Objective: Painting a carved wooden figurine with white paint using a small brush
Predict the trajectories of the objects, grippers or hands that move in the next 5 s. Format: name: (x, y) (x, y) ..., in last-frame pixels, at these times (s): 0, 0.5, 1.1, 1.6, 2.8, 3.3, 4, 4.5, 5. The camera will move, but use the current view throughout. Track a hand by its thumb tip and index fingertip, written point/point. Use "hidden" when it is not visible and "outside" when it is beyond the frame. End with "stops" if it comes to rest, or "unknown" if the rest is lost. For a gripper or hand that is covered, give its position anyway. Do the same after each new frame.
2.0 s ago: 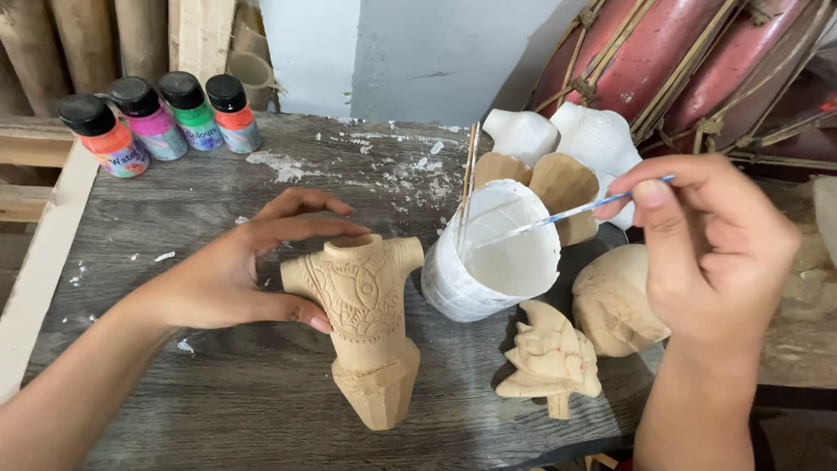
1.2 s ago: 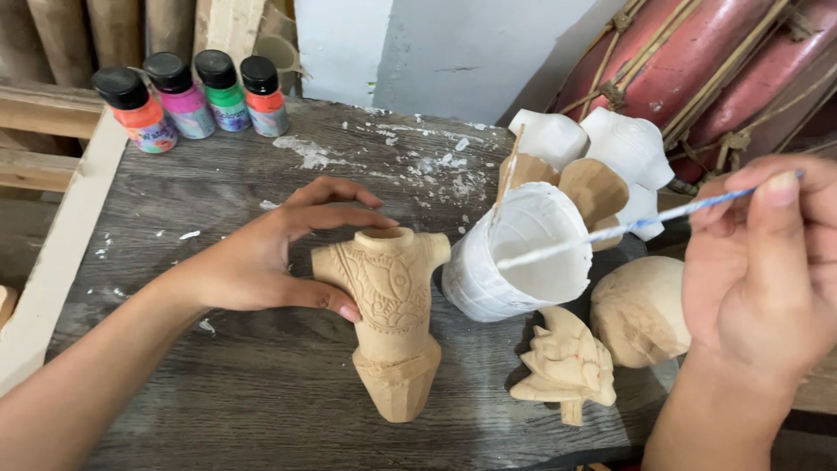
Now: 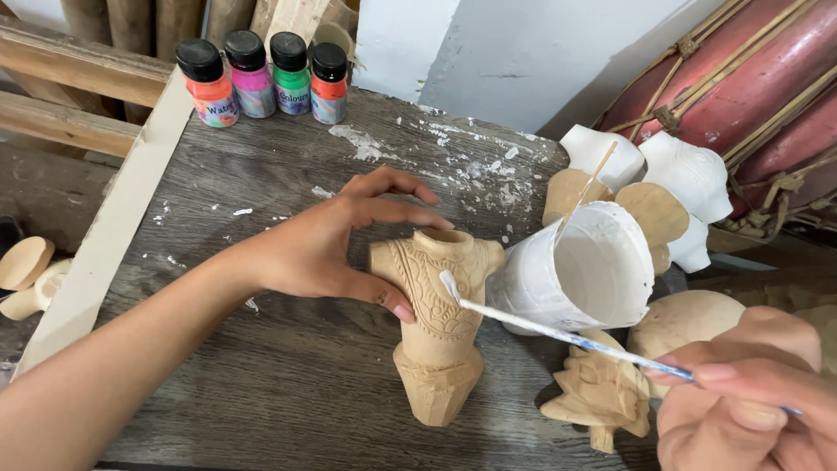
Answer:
thin blue paintbrush: (615, 353) (573, 366) (553, 343) (542, 329) (553, 357) (559, 368) (570, 343) (564, 333) (570, 335)
left hand: (404, 319)/(448, 235) (409, 320)/(447, 236) (411, 319)/(447, 238) (407, 319)/(446, 243) (410, 327)/(440, 245) (411, 325)/(436, 246) stops
right hand: (754, 387)/(716, 371) (694, 390)/(672, 440) (707, 401)/(656, 397) (679, 391)/(639, 382) (687, 438)/(664, 412) (717, 411)/(659, 401) (698, 397)/(674, 399) (698, 387)/(673, 388) (694, 374)/(674, 392)

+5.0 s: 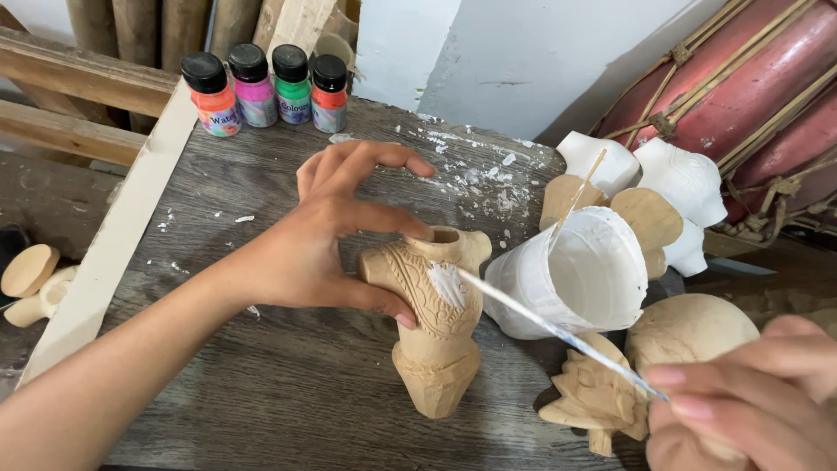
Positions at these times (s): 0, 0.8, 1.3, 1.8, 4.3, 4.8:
thin blue paintbrush: (565, 336) (543, 367) (540, 374) (539, 373) (530, 406) (536, 407)
right hand: (687, 374)/(667, 392) (683, 421)/(648, 419) (667, 431)/(628, 415) (722, 412)/(661, 404) (762, 371)/(650, 430) (745, 396)/(705, 381)

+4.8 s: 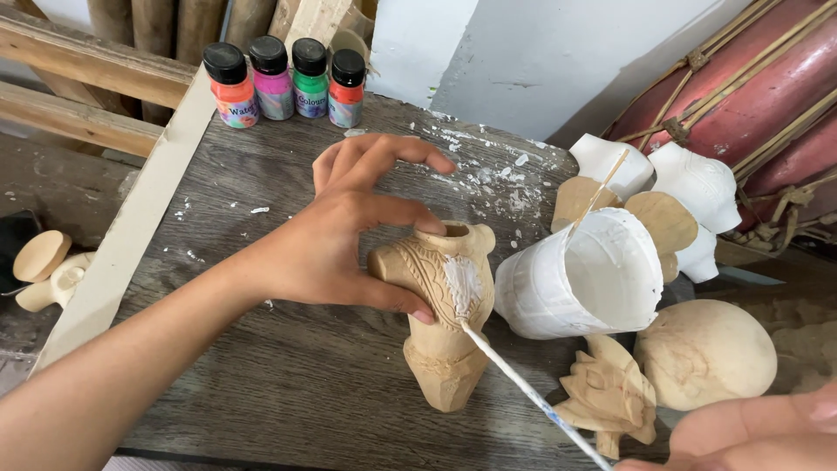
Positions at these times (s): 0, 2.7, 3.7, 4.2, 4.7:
thin blue paintbrush: (543, 406) (550, 338) (566, 345) (572, 352) (685, 274)
left hand: (428, 326)/(443, 249) (430, 331)/(449, 256) (425, 332)/(445, 257) (421, 332)/(442, 256) (411, 321)/(434, 249)
right hand: (756, 402)/(715, 386) (685, 409)/(661, 419) (760, 433)/(712, 351) (701, 426)/(687, 419) outside/(764, 269)

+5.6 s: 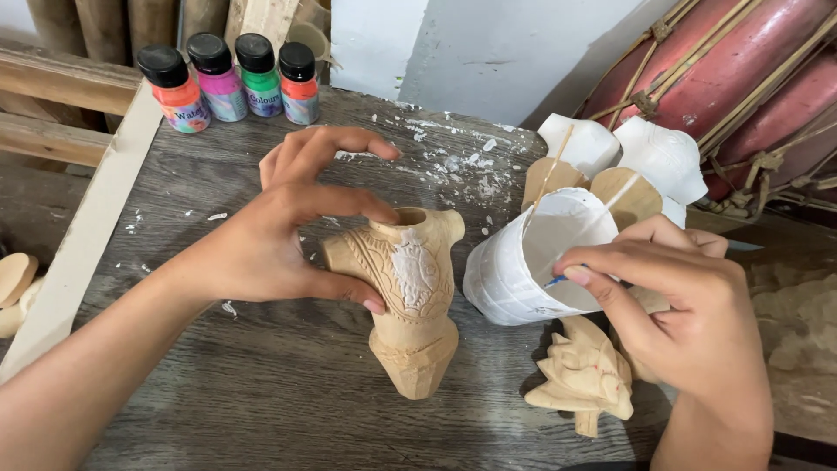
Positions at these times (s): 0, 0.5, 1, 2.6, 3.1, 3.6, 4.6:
thin blue paintbrush: (557, 280) (591, 268) (657, 236) (518, 313) (518, 380) (516, 380) (527, 397)
left hand: (379, 313)/(402, 237) (376, 314)/(396, 236) (378, 314)/(396, 239) (387, 315)/(398, 238) (387, 313)/(398, 238) (385, 316)/(395, 239) (384, 331)/(402, 254)
right hand: (578, 264)/(565, 265) (616, 247)/(610, 237) (773, 195)/(755, 199) (622, 369)/(607, 356) (749, 382)/(708, 402) (661, 439)/(608, 420) (731, 323)/(625, 329)

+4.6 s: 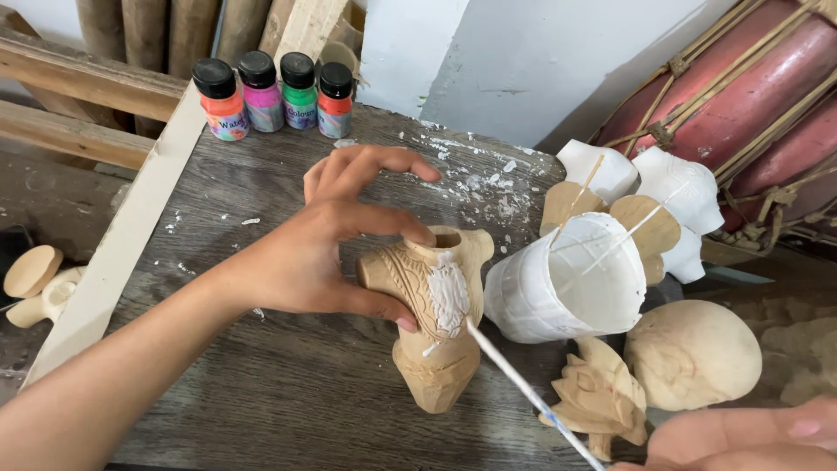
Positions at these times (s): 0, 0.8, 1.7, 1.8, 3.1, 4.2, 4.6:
thin blue paintbrush: (544, 409) (604, 275) (489, 354) (480, 361) (528, 320) (530, 361) (579, 271)
right hand: (750, 345)/(642, 347) (745, 277)/(710, 270) unknown

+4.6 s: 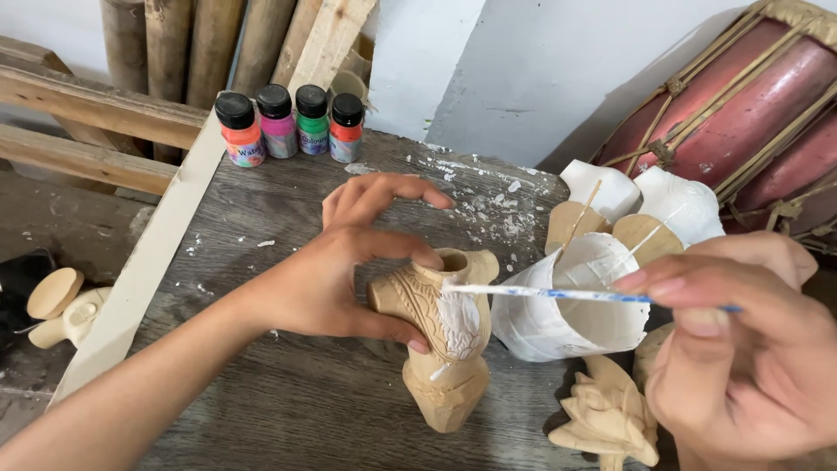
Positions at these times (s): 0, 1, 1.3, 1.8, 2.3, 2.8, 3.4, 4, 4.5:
thin blue paintbrush: (582, 296) (588, 293) (579, 301) (538, 316) (530, 325) (527, 332) (533, 340) (529, 362) (510, 368)
left hand: (421, 357)/(436, 284) (419, 352)/(442, 282) (421, 353)/(440, 282) (420, 353)/(437, 282) (420, 350)/(440, 278) (420, 351)/(441, 279) (415, 342)/(436, 276) (419, 337)/(432, 275) (419, 334)/(431, 272)
right hand: (694, 284)/(661, 290) (709, 288)/(674, 290) (695, 301)/(667, 300) (660, 342)/(632, 333) (674, 374)/(638, 358) (677, 362)/(626, 354) (660, 385)/(632, 373) (632, 380)/(603, 398) (613, 406)/(588, 424)

